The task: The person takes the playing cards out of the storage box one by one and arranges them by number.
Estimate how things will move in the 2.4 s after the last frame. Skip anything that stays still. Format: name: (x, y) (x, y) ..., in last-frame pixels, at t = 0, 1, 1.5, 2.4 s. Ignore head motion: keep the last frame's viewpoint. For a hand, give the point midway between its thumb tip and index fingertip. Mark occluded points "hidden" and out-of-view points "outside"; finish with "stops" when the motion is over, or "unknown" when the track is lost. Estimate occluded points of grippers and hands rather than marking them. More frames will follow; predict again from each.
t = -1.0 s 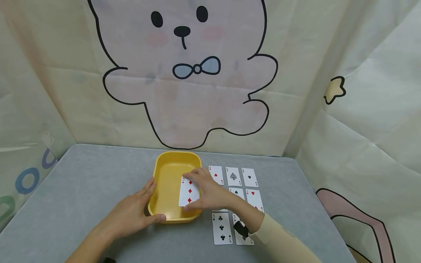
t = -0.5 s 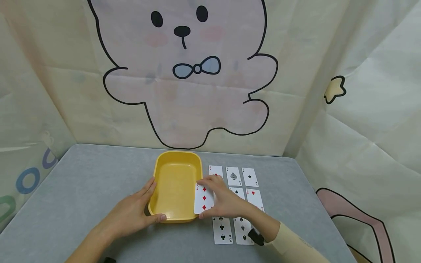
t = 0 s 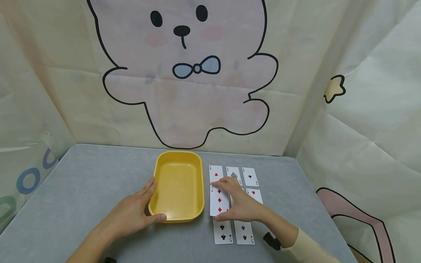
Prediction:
three of diamonds playing card: (220, 200) (252, 211) (263, 225) (263, 228)
right hand: (215, 203) (248, 214) (261, 227) (260, 231)

